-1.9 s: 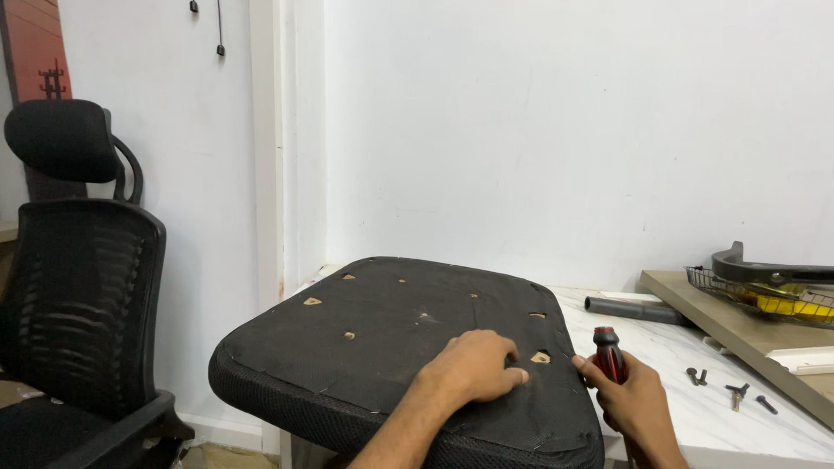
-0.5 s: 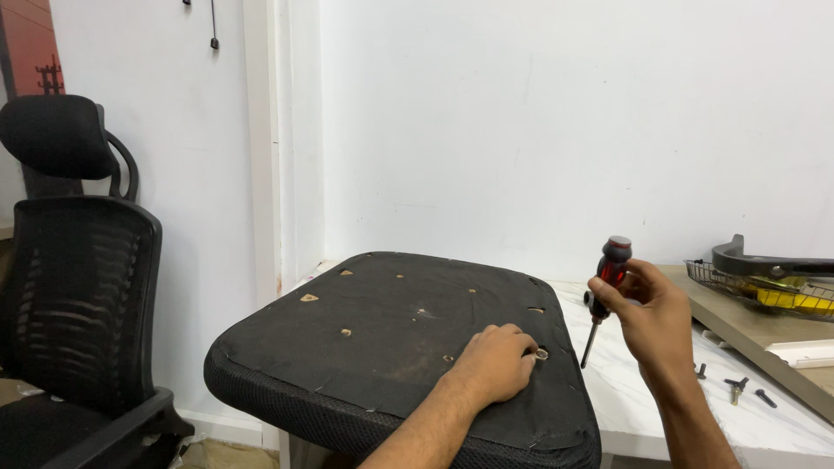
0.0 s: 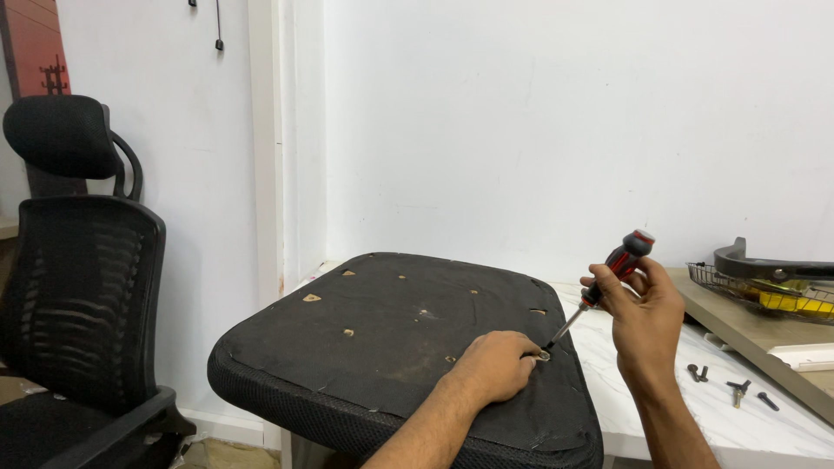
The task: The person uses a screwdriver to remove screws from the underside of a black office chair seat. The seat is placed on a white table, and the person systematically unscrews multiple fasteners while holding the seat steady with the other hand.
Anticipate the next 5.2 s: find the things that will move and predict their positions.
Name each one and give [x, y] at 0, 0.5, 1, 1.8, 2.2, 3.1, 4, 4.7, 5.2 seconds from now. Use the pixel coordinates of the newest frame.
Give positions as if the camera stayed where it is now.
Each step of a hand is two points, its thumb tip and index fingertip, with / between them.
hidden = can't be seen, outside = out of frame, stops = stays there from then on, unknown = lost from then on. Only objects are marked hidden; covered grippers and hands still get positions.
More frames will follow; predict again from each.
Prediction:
red and black screwdriver: [605, 281] [597, 282] [592, 283] [580, 281] [586, 280] [571, 278] stops
right hand: [604, 270]/[616, 254] [594, 273]/[611, 257] [590, 272]/[606, 256] [569, 283]/[586, 265] [567, 286]/[577, 268] [560, 287]/[575, 271] [567, 286]/[577, 268] [568, 286]/[575, 269] [567, 289]/[584, 274]

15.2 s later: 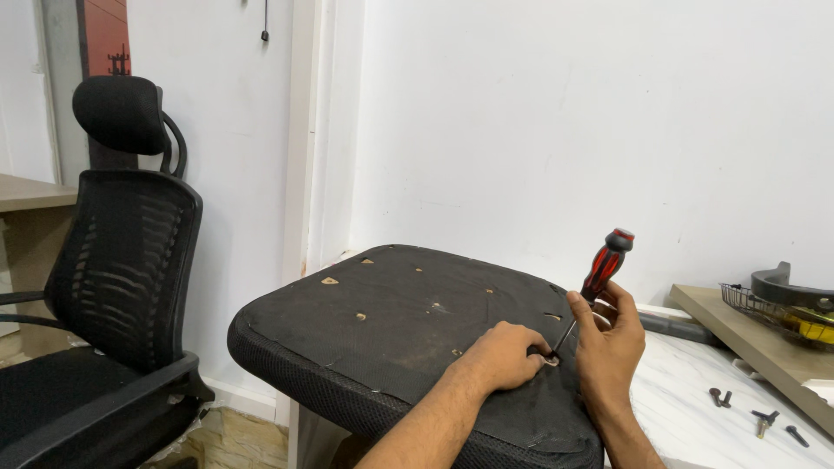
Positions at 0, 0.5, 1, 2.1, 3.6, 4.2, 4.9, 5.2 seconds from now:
red and black screwdriver: [592, 289] [618, 287] [742, 359] [727, 399] [601, 326] [555, 316] [515, 315] [541, 293]
black office chair seat: [420, 343] [420, 343] [420, 343] [420, 343] [429, 341] [439, 346] stops
black screw: [715, 396] [715, 396] [715, 396] hidden [569, 332] [516, 332] [496, 336] [487, 338]
left hand: [538, 360]/[547, 353] [539, 360]/[549, 355] [536, 360]/[547, 357] [537, 362]/[547, 358] [582, 438]/[571, 410] [587, 414]/[576, 406] [483, 334]/[481, 329] [488, 347]/[487, 337]
right hand: [579, 295]/[597, 282] [602, 289]/[607, 278] [722, 362]/[735, 356] [705, 394]/[723, 394] [567, 324]/[575, 323] [516, 330]/[531, 326] [478, 320]/[491, 307] [505, 292]/[518, 272]

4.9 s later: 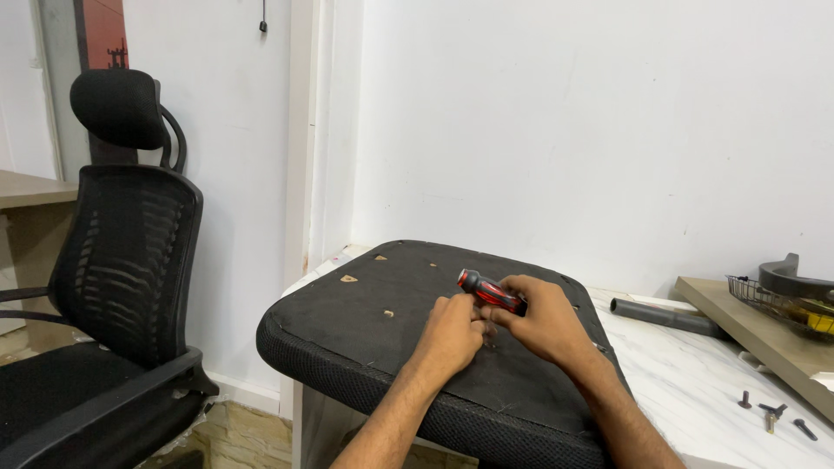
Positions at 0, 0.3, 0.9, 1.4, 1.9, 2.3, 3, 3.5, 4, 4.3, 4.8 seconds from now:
red and black screwdriver: [521, 306] [548, 284] [569, 262] [558, 265] [556, 265] [554, 262] [544, 258] [532, 252] stops
left hand: [489, 326]/[487, 320] [494, 338]/[494, 329] [493, 339]/[494, 328] [493, 338]/[492, 326] [501, 335]/[493, 327] [502, 327]/[493, 327] [501, 336]/[495, 327] [502, 339]/[492, 331] stops
right hand: [485, 311]/[497, 298] [512, 283]/[525, 264] [563, 254]/[565, 255] [549, 259]/[555, 255] [542, 262]/[553, 256] [539, 261]/[549, 253] [526, 260]/[535, 248] [517, 256]/[518, 243] [520, 261]/[520, 244] [522, 261]/[523, 243] [520, 265]/[539, 249]

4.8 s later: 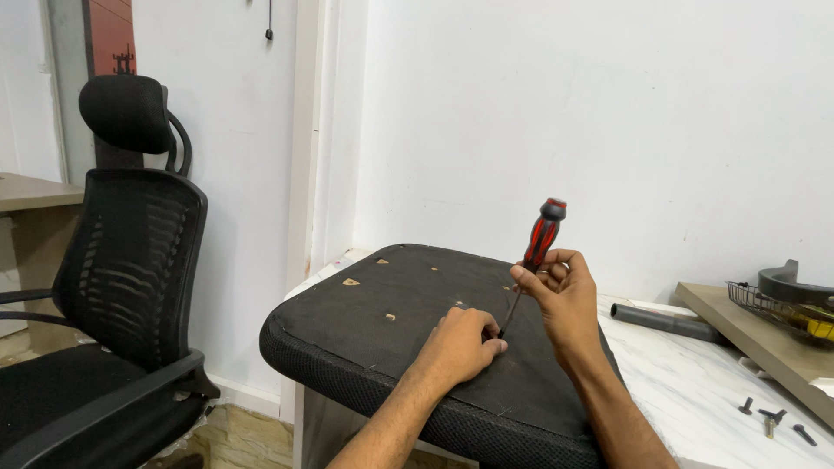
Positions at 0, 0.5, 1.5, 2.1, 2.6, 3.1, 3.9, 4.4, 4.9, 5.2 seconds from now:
right hand: [521, 271]/[539, 256] [529, 268]/[530, 247] [503, 266]/[519, 259] [505, 265]/[522, 264] [518, 268]/[524, 254] [522, 264]/[533, 250] [523, 264]/[535, 255] [531, 263]/[535, 247] [525, 268]/[545, 255] [528, 265]/[535, 251]

